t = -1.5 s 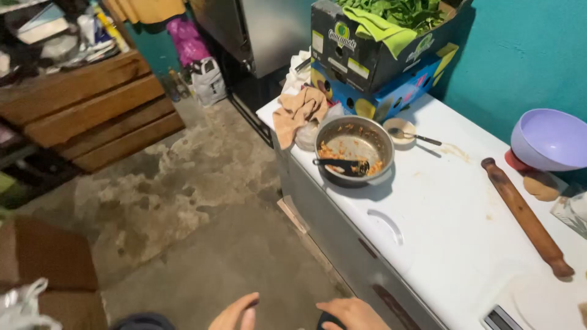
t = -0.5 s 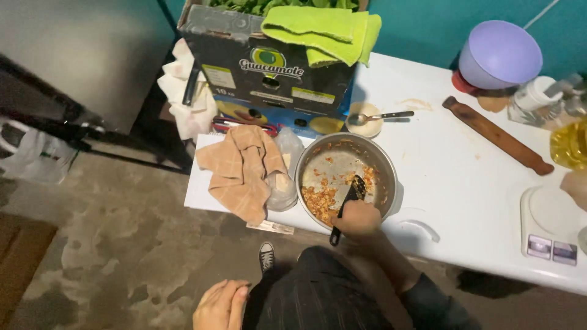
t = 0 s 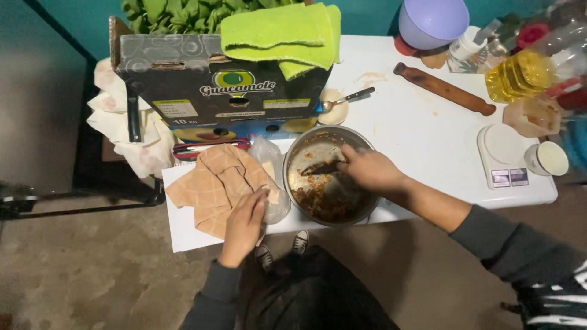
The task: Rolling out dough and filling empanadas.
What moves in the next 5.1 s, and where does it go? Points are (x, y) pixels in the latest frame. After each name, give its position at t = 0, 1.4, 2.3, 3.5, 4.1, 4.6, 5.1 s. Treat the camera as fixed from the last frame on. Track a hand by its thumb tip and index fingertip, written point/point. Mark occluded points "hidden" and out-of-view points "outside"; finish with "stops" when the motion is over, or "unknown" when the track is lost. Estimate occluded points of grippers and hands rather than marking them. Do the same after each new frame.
black plastic spatula: (323, 168) (349, 200) (317, 205) (347, 188) (318, 187) (345, 212) (336, 215)
metal pot of filling: (331, 176) (329, 179) (336, 187) (334, 187) (333, 187) (330, 184) (335, 187)
left hand: (261, 201)/(265, 190) (284, 170)/(277, 161) (287, 174)/(280, 164) (290, 171)/(282, 162) (288, 173)/(280, 164) (285, 173)/(280, 163) (290, 173)/(285, 166)
right hand: (344, 170)/(343, 160) (371, 200)/(371, 203) (347, 215)/(340, 203) (359, 215)/(358, 206) (322, 189)/(327, 189) (359, 209)/(362, 209) (351, 219)/(350, 218)

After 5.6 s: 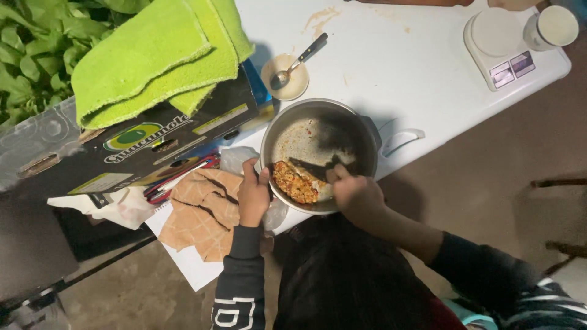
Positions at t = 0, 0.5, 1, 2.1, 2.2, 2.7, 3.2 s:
black plastic spatula: (315, 170) (310, 189) (315, 186) (325, 180) (343, 168) (321, 182) (338, 174)
metal pot of filling: (319, 156) (322, 160) (318, 164) (317, 163) (315, 163) (315, 166) (339, 153)
left hand: (266, 167)/(258, 160) (270, 170)/(263, 163) (266, 175)/(259, 167) (266, 176)/(258, 168) (265, 176)/(257, 167) (265, 181)/(257, 172) (340, 229)/(316, 210)
right hand: (332, 192)/(333, 188) (333, 204)/(329, 191) (343, 205)/(336, 192) (345, 194)/(347, 188) (346, 194)/(348, 184) (341, 208)/(337, 188) (352, 197)/(350, 179)

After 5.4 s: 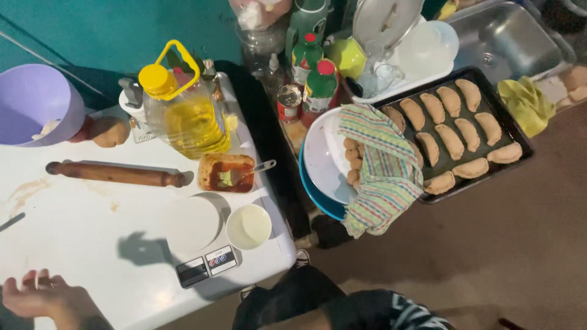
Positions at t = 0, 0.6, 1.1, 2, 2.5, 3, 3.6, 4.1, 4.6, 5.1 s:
striped kitchen towel: (383, 170) (383, 170) (383, 170) (412, 184) (413, 172) stops
left hand: (17, 293)/(21, 277) (358, 192)/(358, 187) (373, 186)/(365, 187) (371, 199)/(364, 184) (352, 196)/(347, 173) (372, 168)/(361, 137) (368, 174)/(367, 144) (361, 167)/(359, 148) (357, 161)/(355, 147) (357, 158)/(352, 148)
right hand: outside/(210, 329) (375, 183)/(366, 178) (373, 176)/(366, 176) (423, 171)/(429, 163) (362, 152)/(374, 137) (376, 157)/(377, 145) (379, 158)/(377, 148) (372, 154)/(373, 145) (370, 150)/(377, 142) (366, 137)/(373, 131)

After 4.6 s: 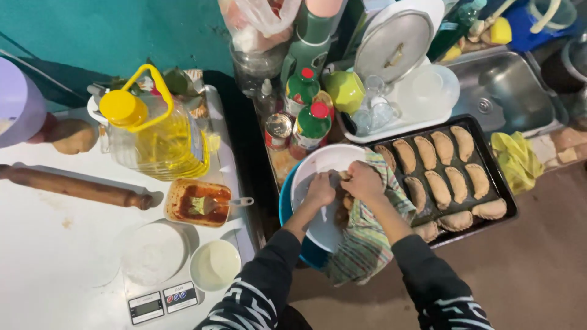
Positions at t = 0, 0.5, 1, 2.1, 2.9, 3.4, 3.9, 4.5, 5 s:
piece of brown dough: hidden hidden hidden hidden (77, 263) (45, 285) stops
pair of brown dough balls: hidden hidden (349, 181) (128, 167) (101, 190) stops
left hand: (330, 189)/(329, 174) (330, 186)/(326, 174) (333, 174)/(319, 158) outside outside outside/(5, 324) (28, 302)/(33, 281) outside outside
right hand: (341, 182)/(350, 175) (339, 168)/(347, 162) (350, 164)/(343, 166) (124, 178)/(111, 167) (49, 281)/(44, 267) (93, 313)/(83, 298) (49, 318)/(40, 308) outside outside

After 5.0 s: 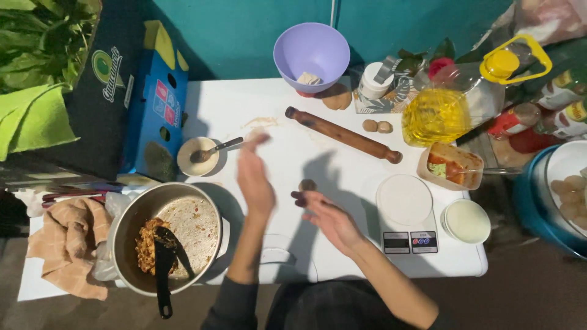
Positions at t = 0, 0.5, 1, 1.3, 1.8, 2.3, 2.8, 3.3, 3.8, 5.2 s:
wooden rolling pin: (343, 135) (343, 135) (343, 135) (359, 126) (327, 164) (313, 174) (315, 172) (314, 173) (315, 194) (326, 206)
left hand: (255, 156)/(261, 137) (271, 191)/(281, 193) (248, 188)/(238, 187) (234, 156)/(218, 162) (296, 169)/(283, 137) (293, 154)/(286, 138) (291, 153)/(282, 130) (293, 149)/(286, 131) (293, 199)/(288, 177) (300, 226)/(287, 207)
right hand: (314, 202)/(299, 197) (303, 208)/(303, 206) (351, 168)/(356, 148) (381, 148)/(385, 128) (355, 175)/(355, 154) (330, 154)/(339, 131) (335, 148)/(347, 127) (335, 153)/(348, 132) (335, 207)/(345, 181) (367, 204)/(372, 169)

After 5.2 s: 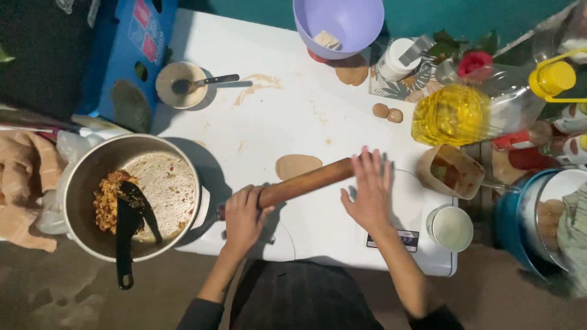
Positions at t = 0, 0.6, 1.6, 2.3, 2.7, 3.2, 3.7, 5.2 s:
wooden rolling pin: (301, 185) (296, 149) (293, 161) (291, 175) (292, 150) (295, 157) (292, 163) (327, 152)
piece of brown dough: (298, 167) (298, 167) (298, 167) (298, 167) (298, 167) (298, 167) (298, 167) (278, 173)
left hand: (272, 206)/(258, 186) (272, 142)/(262, 118) (267, 158)/(260, 129) (266, 179)/(264, 151) (265, 129)/(264, 105) (269, 147)/(262, 119) (263, 142)/(258, 115) (263, 152)/(263, 143)
right hand: (344, 188)/(356, 154) (321, 136)/(335, 109) (314, 164)/(328, 135) (311, 183)/(322, 156) (318, 140)/(334, 114) (317, 153)/(331, 130) (311, 143)/(325, 119) (296, 170)/(294, 153)

